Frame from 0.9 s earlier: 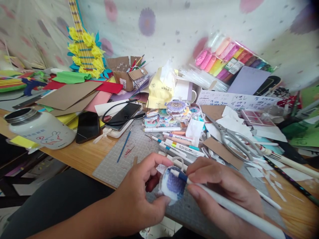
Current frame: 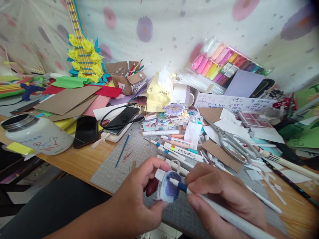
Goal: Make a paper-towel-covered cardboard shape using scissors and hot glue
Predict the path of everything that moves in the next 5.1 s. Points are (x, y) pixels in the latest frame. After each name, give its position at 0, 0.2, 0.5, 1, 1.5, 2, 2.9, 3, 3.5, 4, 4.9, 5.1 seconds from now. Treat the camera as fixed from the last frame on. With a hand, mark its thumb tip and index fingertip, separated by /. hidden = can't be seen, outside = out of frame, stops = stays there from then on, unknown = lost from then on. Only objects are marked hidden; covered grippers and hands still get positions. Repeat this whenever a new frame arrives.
white marker with dark blue ends: (224, 213) (225, 208) (233, 206) (243, 204) (239, 201) (222, 217) (216, 213) (215, 212) (218, 207) (220, 205) (227, 213) (227, 211)
left hand: (162, 204)/(168, 174) (162, 204)/(168, 175) (162, 204)/(167, 175) (162, 204)/(167, 175) (161, 205)/(168, 177) (164, 203)/(167, 174) (166, 205)/(167, 173) (168, 206)/(167, 174) (166, 206)/(167, 173) (165, 205)/(166, 171) (168, 205)/(168, 170) (168, 203)/(169, 169)
right hand: (191, 193)/(188, 199) (192, 188)/(190, 192) (196, 185)/(198, 195) (199, 180)/(203, 193) (197, 180)/(199, 191) (190, 200)/(189, 207) (185, 205)/(185, 209) (185, 202)/(186, 206) (187, 196)/(184, 199) (189, 193)/(189, 197) (189, 200)/(191, 209) (190, 199)/(193, 207)

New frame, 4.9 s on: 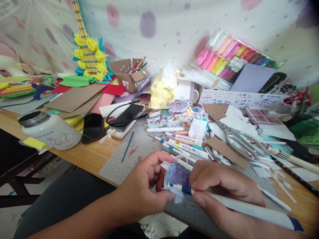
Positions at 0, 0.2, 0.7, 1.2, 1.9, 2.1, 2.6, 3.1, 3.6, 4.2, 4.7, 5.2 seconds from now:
white marker with dark blue ends: (234, 205) (234, 203) (238, 204) (239, 203) (241, 199) (237, 200) (239, 197) (244, 195) (239, 197) (240, 200) (233, 195) (244, 197)
left hand: (174, 197)/(173, 165) (174, 196)/(174, 163) (175, 193)/(174, 163) (173, 190)/(173, 160) (174, 190)/(172, 160) (173, 192)/(173, 162) (174, 194)/(175, 164) (174, 194)/(177, 165) (176, 197)/(177, 167) (175, 197)/(178, 166) (176, 196)/(177, 165) (174, 190)/(175, 162)
right hand: (196, 192)/(198, 200) (196, 191)/(199, 198) (197, 190)/(201, 202) (197, 189)/(200, 201) (198, 186)/(205, 201) (198, 185)/(204, 198) (199, 186)/(206, 199) (202, 185)/(214, 201) (200, 188)/(210, 203) (200, 189)/(214, 207) (199, 184)/(211, 201) (203, 187)/(216, 204)

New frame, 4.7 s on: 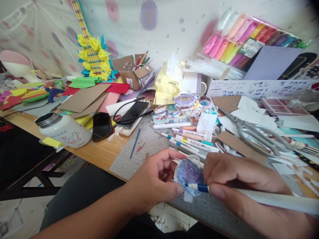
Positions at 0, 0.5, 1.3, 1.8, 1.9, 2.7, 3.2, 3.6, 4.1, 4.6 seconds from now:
purple and blue paper-towel-covered cardboard shape: (189, 177) (188, 173) (187, 171) (185, 166) (184, 164) (184, 165) (186, 168) (187, 171) stops
white marker with dark blue ends: (254, 197) (268, 199) (280, 191) (278, 195) (286, 191) (284, 185) (280, 185) (259, 208) (256, 197) (263, 185)
left hand: (187, 194)/(186, 161) (184, 188)/(185, 158) (182, 188)/(183, 159) (183, 181)/(180, 153) (182, 178)/(178, 151) (180, 179)/(178, 152) (179, 181)/(180, 155) (182, 182)/(184, 158) stops
right hand: (212, 183)/(228, 201) (217, 186)/(234, 204) (220, 177)/(239, 196) (222, 174)/(239, 195) (223, 172)/(238, 191) (226, 162)/(235, 177) (223, 164)/(230, 173) (206, 185)/(209, 187) (208, 180)/(208, 184) (218, 165)/(223, 176)

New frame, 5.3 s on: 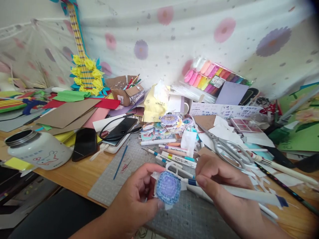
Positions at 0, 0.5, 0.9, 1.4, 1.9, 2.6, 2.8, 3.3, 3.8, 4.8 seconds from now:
purple and blue paper-towel-covered cardboard shape: (168, 188) (136, 153) (131, 153) (142, 160) (147, 161) (150, 167) (153, 169) (155, 176) (155, 175) (148, 161)
white marker with dark blue ends: (232, 191) (213, 179) (190, 181) (185, 189) (188, 181) (187, 155) (188, 155) (198, 155) (205, 154) (178, 179)
white marker cap: hidden (147, 179) (145, 187) (151, 194) (158, 187) (166, 153) (167, 150) (175, 152) (185, 153) (147, 184)
left hand: (160, 204)/(164, 176) (130, 168)/(125, 174) (121, 169)/(118, 181) (135, 173)/(126, 193) (135, 170)/(148, 160) (151, 174)/(146, 157) (153, 177)/(148, 159) (151, 187)/(153, 167) (152, 186)/(152, 166) (146, 171)/(148, 153)
right hand: (196, 176)/(204, 189) (201, 173)/(190, 173) (190, 174)/(189, 183) (182, 183)/(183, 191) (186, 172)/(189, 177) (190, 157)/(187, 157) (189, 156)/(186, 156) (189, 155)/(186, 146) (198, 147)/(197, 153) (181, 175)/(181, 177)

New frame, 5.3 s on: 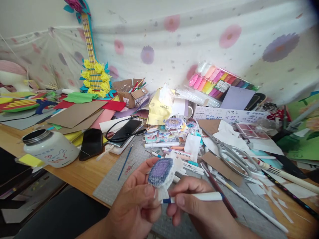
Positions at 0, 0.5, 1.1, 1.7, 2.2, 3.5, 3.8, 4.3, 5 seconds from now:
purple and blue paper-towel-covered cardboard shape: (161, 173) (165, 184) (163, 199) stops
white marker with dark blue ends: (191, 198) (221, 168) (209, 175) (196, 194) (196, 200) (195, 196) stops
left hand: (155, 186)/(161, 164) (161, 199)/(160, 172) (155, 205)/(165, 187) (150, 204)/(164, 189) stops
right hand: (174, 199)/(171, 198) (206, 159)/(209, 165) (193, 173)/(195, 179) (178, 202)/(186, 203) (178, 207)/(186, 210) (178, 203)/(186, 204) (178, 201)/(186, 204) stops

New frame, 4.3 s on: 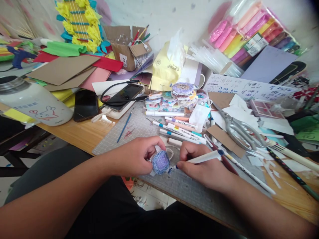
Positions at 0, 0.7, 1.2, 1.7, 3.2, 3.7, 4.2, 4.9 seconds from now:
purple and blue paper-towel-covered cardboard shape: (160, 163) (161, 162) (160, 163) (160, 162) (160, 162) (161, 163) (160, 163) (167, 141)
white marker with dark blue ends: (198, 160) (197, 161) (198, 160) (198, 162) (196, 161) (197, 159) (197, 160) (219, 144)
left hand: (149, 165)/(164, 154) (150, 165)/(165, 155) (150, 165)/(164, 155) (149, 166)/(165, 155) (149, 166)/(165, 154) (150, 166)/(165, 155) (149, 166)/(165, 154) (165, 153)/(159, 133)
right hand: (178, 163)/(187, 166) (179, 163)/(187, 166) (178, 162)/(187, 165) (178, 166)/(186, 169) (177, 164)/(185, 168) (177, 161)/(185, 165) (179, 162)/(188, 166) (189, 146)/(192, 137)

